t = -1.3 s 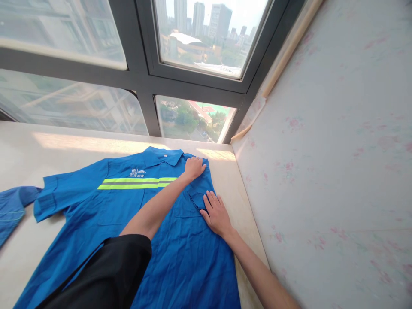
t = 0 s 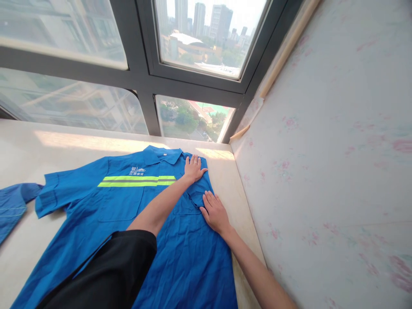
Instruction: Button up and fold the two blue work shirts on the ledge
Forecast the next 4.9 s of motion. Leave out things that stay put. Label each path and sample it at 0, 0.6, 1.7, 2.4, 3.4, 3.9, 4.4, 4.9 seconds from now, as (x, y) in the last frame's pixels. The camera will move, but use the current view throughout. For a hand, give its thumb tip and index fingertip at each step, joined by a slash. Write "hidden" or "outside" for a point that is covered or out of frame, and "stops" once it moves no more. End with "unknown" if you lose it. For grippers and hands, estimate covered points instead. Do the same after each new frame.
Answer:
blue work shirt with reflective stripes: (161, 225) (155, 242) (147, 241) (149, 243) (154, 240) (150, 242) (146, 244) (149, 238)
left hand: (207, 168)/(201, 158) (202, 188)/(198, 175) (57, 202)/(41, 209) (38, 200)/(47, 202) (38, 198)/(38, 206) unknown
right hand: (201, 208)/(201, 195) (201, 207)/(201, 195) (204, 208)/(203, 196) (207, 209)/(206, 196) (208, 207)/(206, 196) (117, 197)/(121, 182) (117, 187)/(120, 183) (125, 166)/(108, 159)

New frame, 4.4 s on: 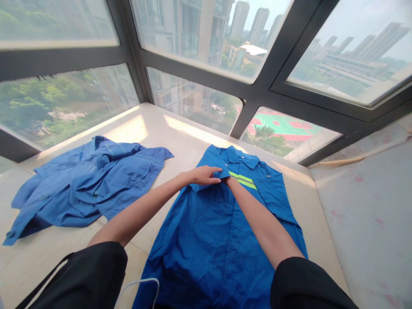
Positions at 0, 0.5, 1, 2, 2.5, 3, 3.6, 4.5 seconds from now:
blue work shirt with reflective stripes: (229, 223) (228, 220) (230, 216) (230, 225) (230, 229) (230, 232) (230, 230) (229, 229)
left hand: (219, 181)/(222, 170) (204, 178)/(203, 167) (201, 182)/(195, 170) (186, 185)/(180, 187) (190, 200)/(186, 200) (181, 198)/(179, 201) (181, 186)/(180, 187) (185, 184)/(183, 185)
right hand: (207, 168)/(207, 166) (219, 155)/(210, 146) (210, 149)/(208, 150) (194, 192)/(197, 175) (197, 189)/(198, 179) (198, 189)/(198, 179) (199, 187)/(198, 180) (202, 186)/(199, 182)

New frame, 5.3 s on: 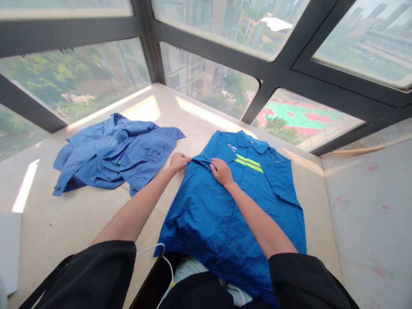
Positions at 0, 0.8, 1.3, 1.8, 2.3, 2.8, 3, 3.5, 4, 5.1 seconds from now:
blue work shirt with reflective stripes: (234, 204) (232, 204) (233, 198) (234, 198) (234, 196) (234, 196) (233, 197) (232, 196) (240, 196) (241, 196)
left hand: (190, 161)/(188, 163) (209, 144)/(204, 139) (219, 148)/(218, 139) (220, 146)/(218, 137) (225, 142)/(220, 133) (224, 141)/(220, 132) (225, 142)/(224, 133) (259, 195)/(255, 182) (254, 224)/(244, 205) (218, 256)/(228, 228)
right hand: (211, 165)/(209, 164) (208, 167)/(207, 162) (216, 163)/(218, 156) (231, 151)/(232, 154) (233, 155)/(233, 158) (244, 166)/(245, 160) (248, 178)/(254, 170) (253, 173)/(255, 166) (256, 226)/(258, 211) (246, 264)/(255, 237)

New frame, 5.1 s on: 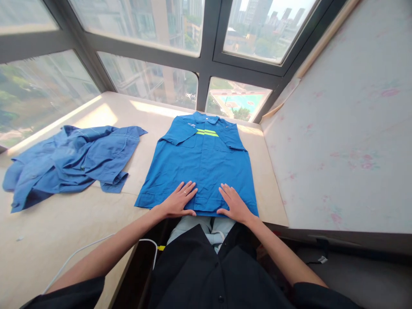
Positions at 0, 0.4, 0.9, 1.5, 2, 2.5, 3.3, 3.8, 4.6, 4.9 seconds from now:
left hand: (194, 212)/(198, 190) (192, 217)/(198, 202) (187, 211)/(194, 208) (186, 220)/(193, 217) (185, 209)/(188, 210) (168, 198)/(169, 201) (149, 182)/(146, 187) (176, 133)/(168, 132) (178, 129)/(176, 133) (180, 125)/(177, 128)
right hand: (217, 210)/(218, 188) (220, 221)/(217, 203) (222, 214)/(218, 209) (224, 224)/(218, 218) (229, 215)/(222, 210) (241, 195)/(235, 196) (251, 184)/(252, 189) (230, 139)/(235, 143) (220, 135)/(223, 139) (220, 133)/(222, 137)

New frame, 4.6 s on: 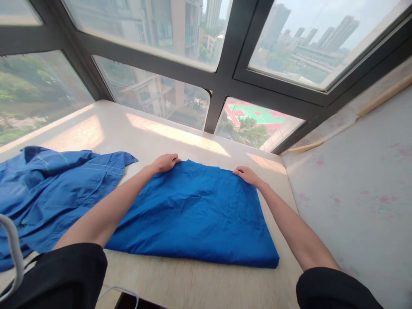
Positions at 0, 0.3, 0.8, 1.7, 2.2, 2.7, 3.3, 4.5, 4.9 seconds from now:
blue work shirt with reflective stripes: (200, 210) (200, 205) (205, 207) (199, 205) (201, 203) (198, 202) (201, 205) (216, 232) (211, 229)
left hand: (180, 160)/(176, 163) (183, 155)/(179, 157) (201, 169)/(199, 159) (191, 170)/(190, 159) (172, 168)/(170, 159) (212, 197)/(209, 186) (145, 215)/(134, 203) (130, 230)/(136, 232) (118, 240)/(119, 239)
right hand: (233, 172)/(237, 176) (234, 168)/(235, 172) (229, 169)/(229, 165) (227, 180)/(230, 170) (243, 185)/(244, 176) (211, 210)/(210, 195) (242, 233)/(245, 216) (223, 243)/(223, 219) (191, 232)/(192, 213)

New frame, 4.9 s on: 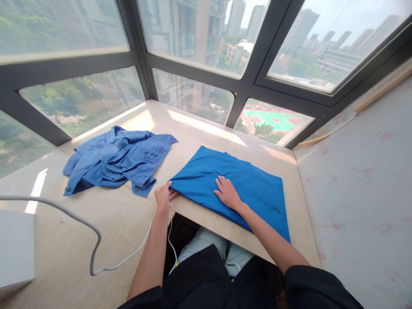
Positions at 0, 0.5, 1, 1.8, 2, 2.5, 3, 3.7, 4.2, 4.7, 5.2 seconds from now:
blue work shirt with reflective stripes: (230, 187) (231, 187) (230, 188) (230, 194) (233, 196) (243, 194) (240, 183) (243, 191) (250, 197) (252, 199) (256, 199)
left hand: (172, 182)/(171, 183) (171, 182)/(171, 187) (169, 182)/(166, 184) (190, 166)/(191, 164) (214, 179)/(216, 165) (219, 193)/(230, 170) (263, 213)/(276, 200) (260, 224)/(273, 214) (270, 243)/(281, 236) (269, 250)/(284, 247) (271, 252)/(288, 242)
right hand: (215, 190)/(216, 179) (222, 196)/(220, 185) (222, 197)/(220, 186) (185, 148)/(193, 152) unknown

